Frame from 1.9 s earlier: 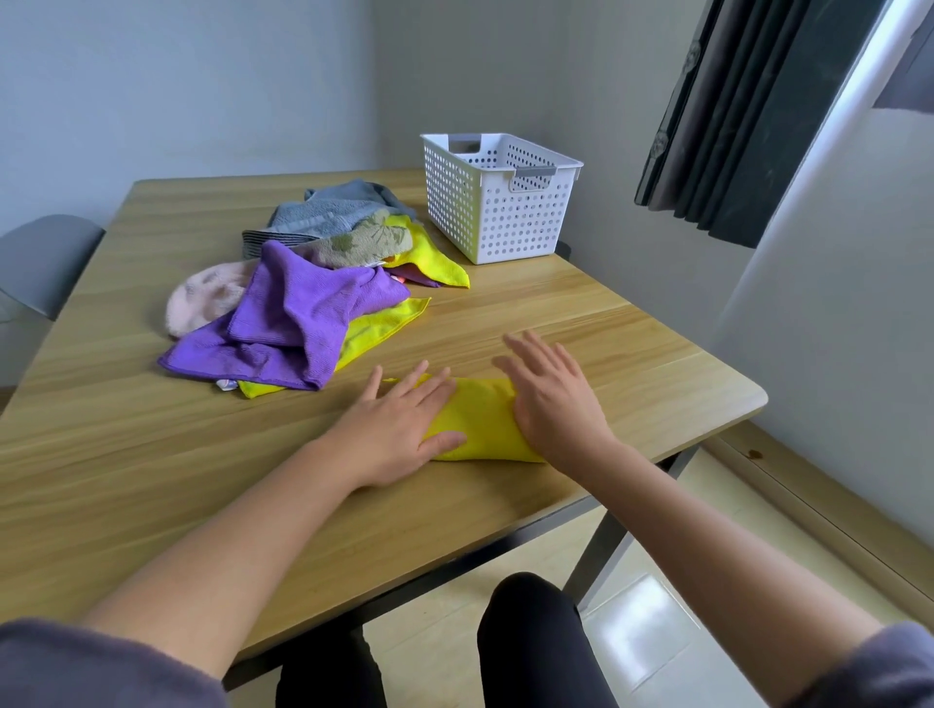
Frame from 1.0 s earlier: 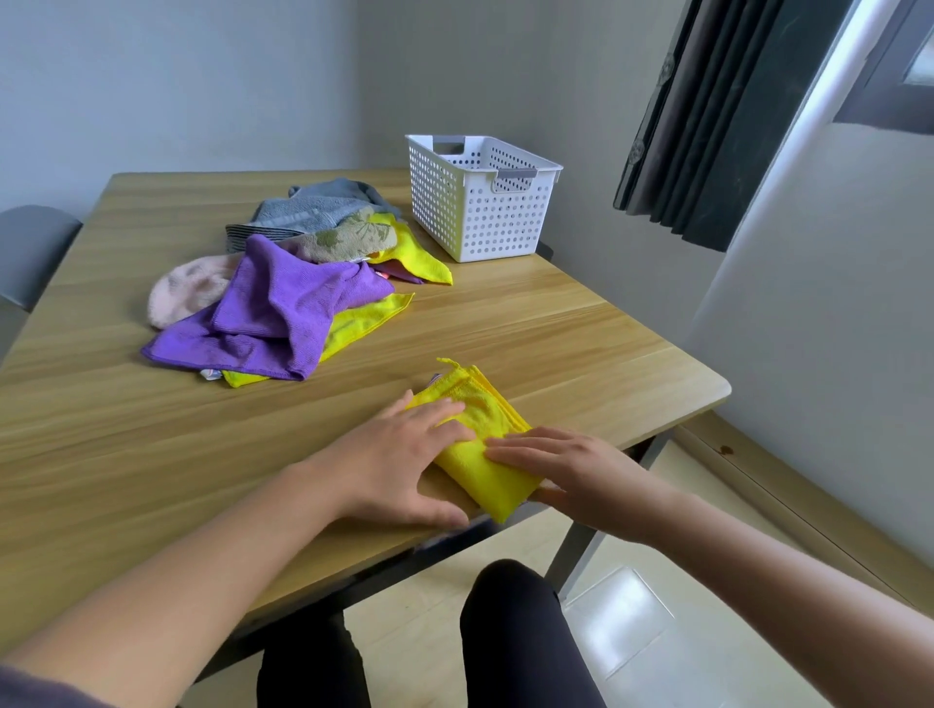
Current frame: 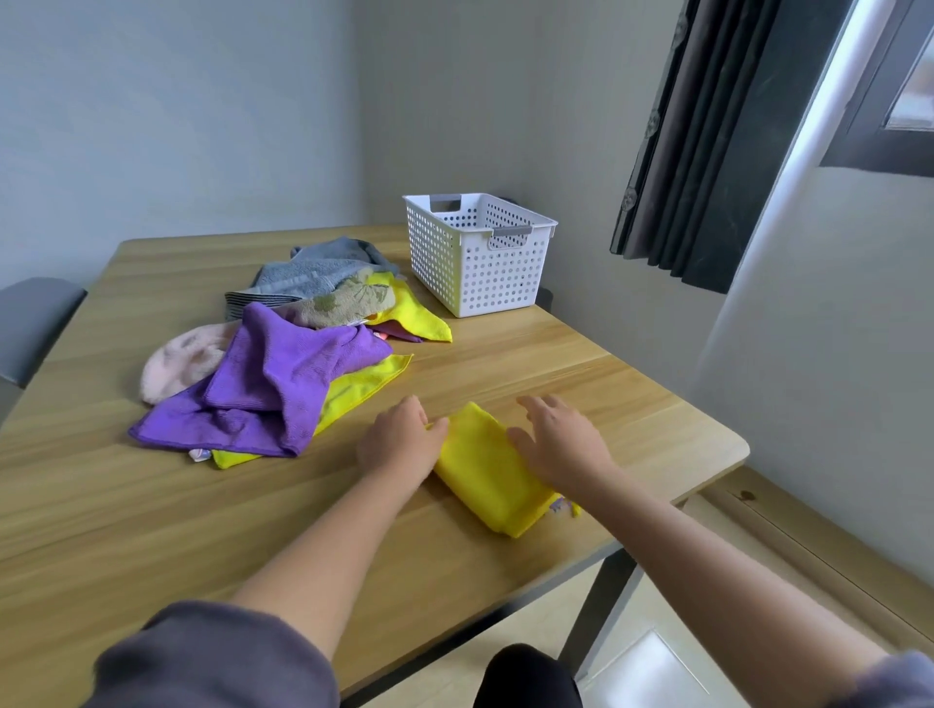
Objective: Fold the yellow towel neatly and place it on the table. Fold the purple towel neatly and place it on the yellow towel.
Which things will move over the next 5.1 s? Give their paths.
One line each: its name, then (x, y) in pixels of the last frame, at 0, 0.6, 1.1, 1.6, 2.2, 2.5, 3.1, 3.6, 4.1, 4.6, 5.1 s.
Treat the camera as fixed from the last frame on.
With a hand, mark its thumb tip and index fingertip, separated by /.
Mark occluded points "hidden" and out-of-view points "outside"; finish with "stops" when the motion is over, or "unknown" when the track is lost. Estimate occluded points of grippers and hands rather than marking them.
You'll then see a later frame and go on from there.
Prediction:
yellow towel: (493, 470) (519, 411) (553, 366) (561, 354) (576, 349) stops
purple towel: (266, 384) (266, 384) (266, 384) (266, 384) (266, 384) (266, 384) (290, 404) (307, 416) (305, 416) (307, 419) (326, 420)
left hand: (441, 414)/(424, 425) (414, 424)/(411, 391) (414, 421)/(411, 387) (412, 421)/(413, 391) (393, 422)/(397, 412) (304, 396)/(273, 365) (323, 370)/(327, 371) (333, 373)/(324, 373) (357, 426)/(406, 423) (360, 419)/(391, 412) (340, 385)/(342, 388)
right hand: (509, 422)/(518, 390) (492, 413)/(493, 377) (542, 366)/(543, 341) (551, 354)/(553, 331) (472, 383)/(476, 347) (374, 390)/(375, 365) (385, 371)/(398, 352) (381, 381)/(366, 386) (397, 358)/(398, 334) (409, 391)/(398, 356) (446, 425)/(429, 436)

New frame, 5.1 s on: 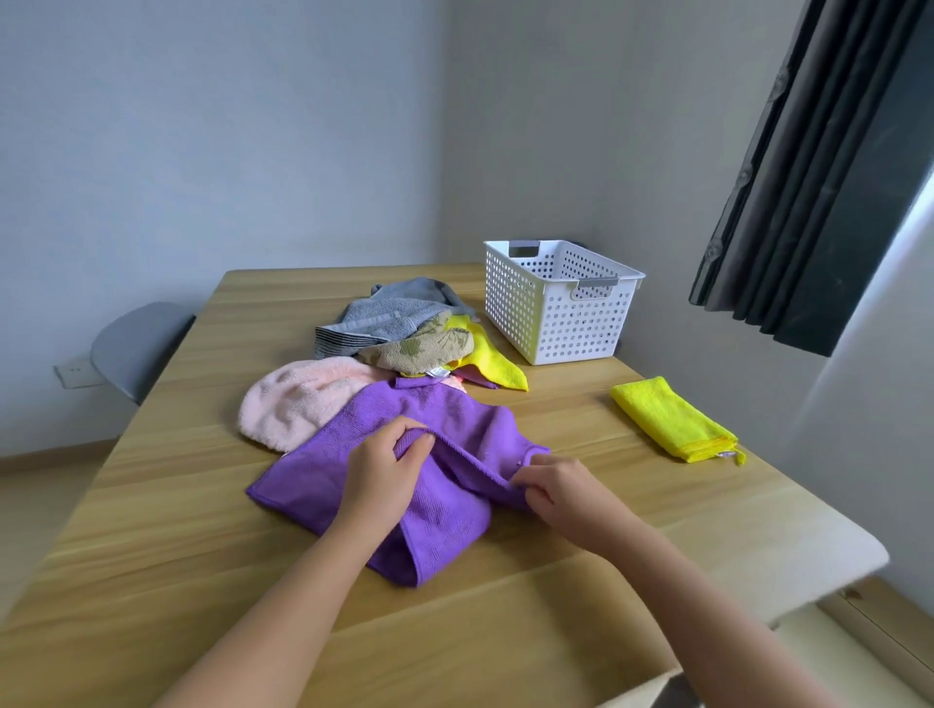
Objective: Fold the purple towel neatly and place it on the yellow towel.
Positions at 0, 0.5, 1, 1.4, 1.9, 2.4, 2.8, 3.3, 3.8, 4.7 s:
purple towel: (409, 470) (390, 442) (427, 362) (500, 307) (505, 290) (496, 233) (489, 493) (489, 527) (481, 515) (481, 517)
left hand: (426, 436)/(428, 439) (412, 324)/(415, 332) (335, 221)/(339, 238) (323, 22)/(332, 49) (359, 60)/(368, 76) (329, 85)/(339, 89) (332, 417)/(350, 419) (364, 440)/(366, 444) (377, 443)/(384, 430) (376, 449)/(378, 447)
right hand: (532, 489)/(510, 496) (470, 513)/(483, 432) (629, 306)/(611, 306) (710, 119)/(708, 113) (656, 108)/(643, 125) (670, 130)/(651, 120) (647, 430)/(642, 436) (610, 461)/(597, 462) (578, 454)/(576, 431) (567, 466)/(583, 472)

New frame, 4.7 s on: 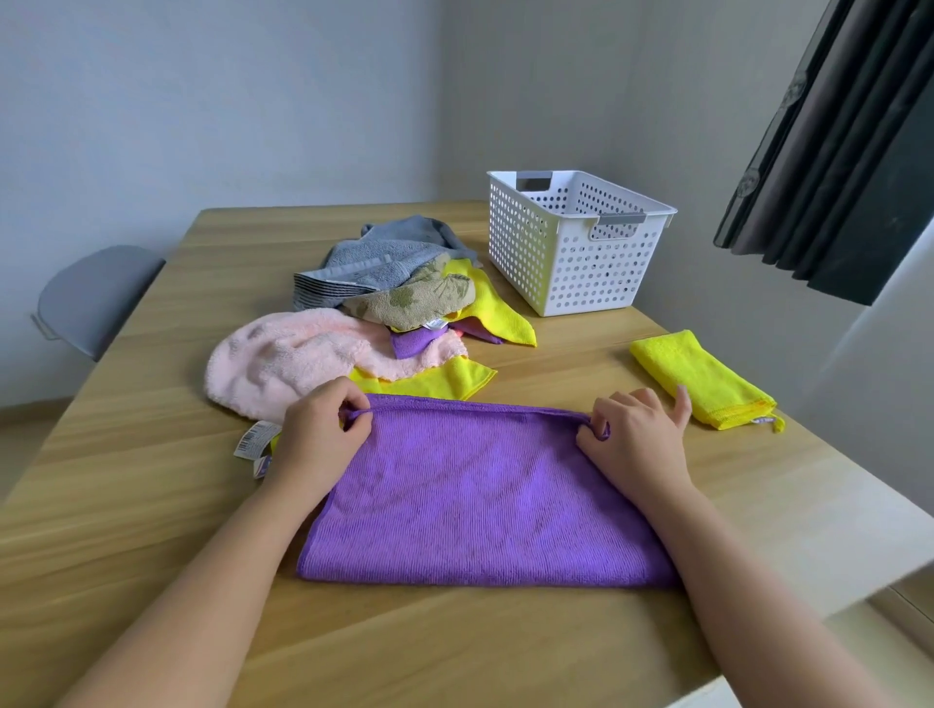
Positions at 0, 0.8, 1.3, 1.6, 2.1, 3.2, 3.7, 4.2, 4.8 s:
purple towel: (482, 496) (486, 475) (495, 464) (505, 467) (507, 513) (549, 549) (550, 552) (569, 610) (586, 622)
left hand: (362, 417)/(363, 415) (357, 393)/(347, 375) (332, 352)/(331, 387) (312, 340)/(327, 357) (349, 439)/(371, 417) (527, 569)/(511, 466) (517, 589)/(467, 505) outside/(494, 532) outside/(506, 636)
right hand: (581, 434)/(600, 442) (605, 401)/(603, 387) (654, 375)/(639, 384) (681, 359)/(666, 371) (636, 411)/(621, 368) (570, 521)/(586, 461) (660, 474)/(661, 426) outside/(582, 645) (674, 647)/outside

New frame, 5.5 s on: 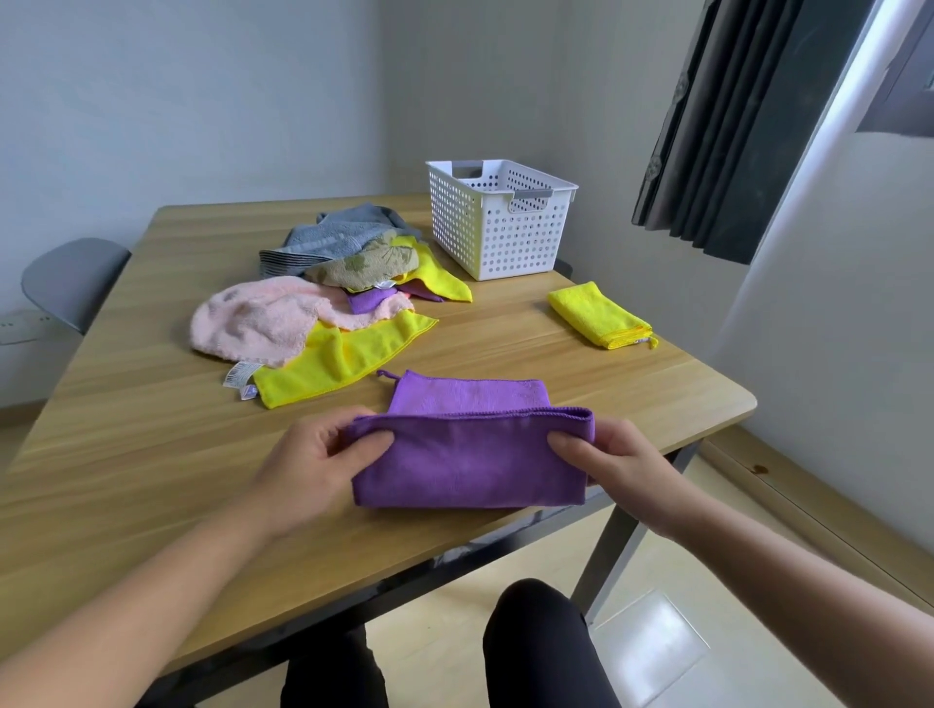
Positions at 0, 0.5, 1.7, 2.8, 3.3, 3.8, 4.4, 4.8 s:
purple towel: (470, 445) (475, 415) (477, 436) (505, 458) (505, 434) (507, 406) (497, 421) (497, 424)
left hand: (396, 436)/(399, 442) (409, 368)/(404, 376) (479, 433)/(438, 403) (475, 549)/(497, 453) (445, 449)/(453, 438) (451, 372)/(452, 392) (436, 387)/(435, 374) (458, 389)/(438, 387)
right hand: (545, 435)/(528, 449) (526, 380)/(535, 385) (502, 418)/(492, 373) (536, 510)/(511, 464) (551, 449)/(539, 469) (559, 372)/(543, 391) (546, 386)/(560, 389) (538, 397)/(534, 379)

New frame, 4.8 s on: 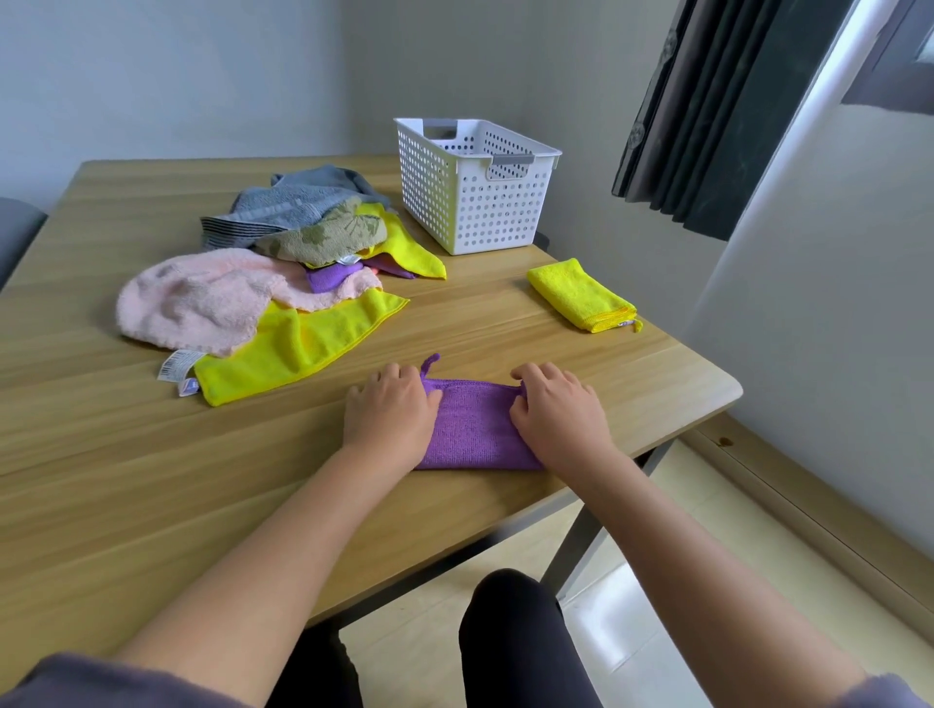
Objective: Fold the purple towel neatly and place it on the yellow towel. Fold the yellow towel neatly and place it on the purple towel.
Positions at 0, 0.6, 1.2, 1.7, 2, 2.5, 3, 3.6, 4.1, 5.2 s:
purple towel: (476, 425) (443, 417) (538, 326) (579, 286) (581, 296) (577, 292) (574, 281) (587, 285) stops
yellow towel: (295, 345) (295, 345) (295, 345) (295, 345) (295, 345) (295, 345) (295, 345) (295, 345) (327, 358) (400, 363)
left hand: (431, 382)/(409, 378) (394, 356)/(413, 334) (520, 253)/(515, 243) (581, 232)/(573, 235) (586, 252)/(580, 253) (574, 267)/(574, 254) (555, 257)/(531, 252) (368, 348)/(365, 317) (332, 338)/(320, 329) (285, 308)/(288, 307)
right hand: (519, 390)/(515, 369) (476, 400)/(472, 381) (576, 318)/(569, 304) (614, 277)/(614, 265) (626, 286)/(604, 274) (578, 294)/(587, 277) (576, 295)/(584, 286) (439, 330)/(453, 290) (375, 305)/(372, 293) (425, 272)/(414, 285)

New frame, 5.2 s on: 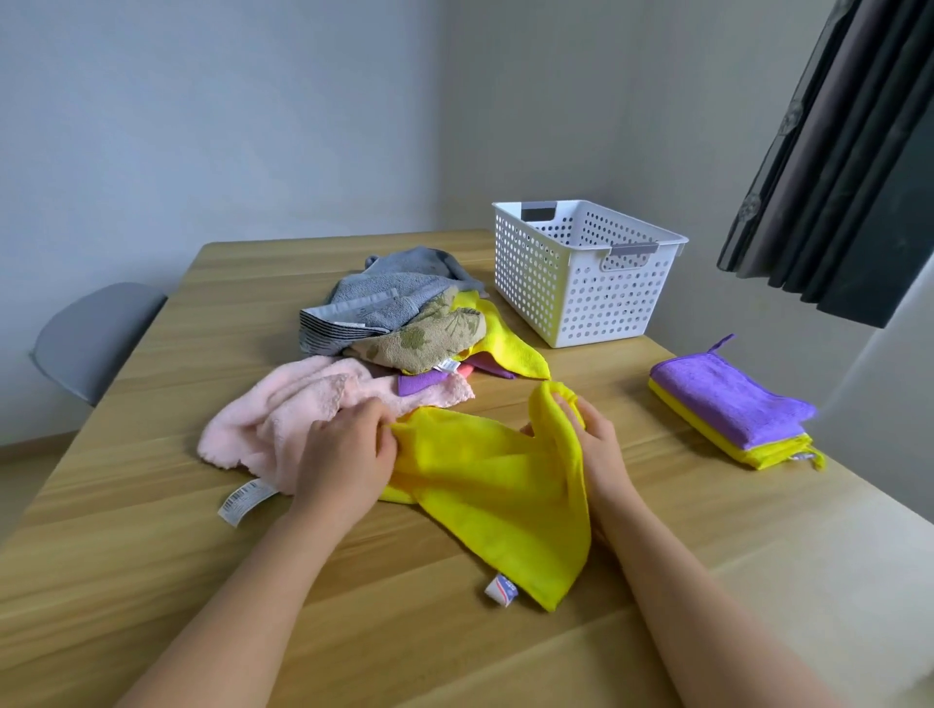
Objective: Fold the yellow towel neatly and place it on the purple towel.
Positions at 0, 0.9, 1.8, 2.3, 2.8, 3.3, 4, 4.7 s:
yellow towel: (496, 482) (480, 461) (488, 365) (554, 323) (513, 390) (517, 240) (495, 491) (486, 555)
left hand: (380, 427)/(384, 425) (591, 580)/(525, 505) (326, 193)/(334, 203) outside (320, 106)/(337, 106) outside (358, 409)/(350, 449) (346, 499)/(345, 508)
right hand: (546, 395)/(531, 411) (558, 435)/(551, 449) (766, 287)/(762, 268) outside/(893, 68) (820, 127)/(831, 131) outside (739, 410)/(722, 430) (628, 476)/(626, 481)

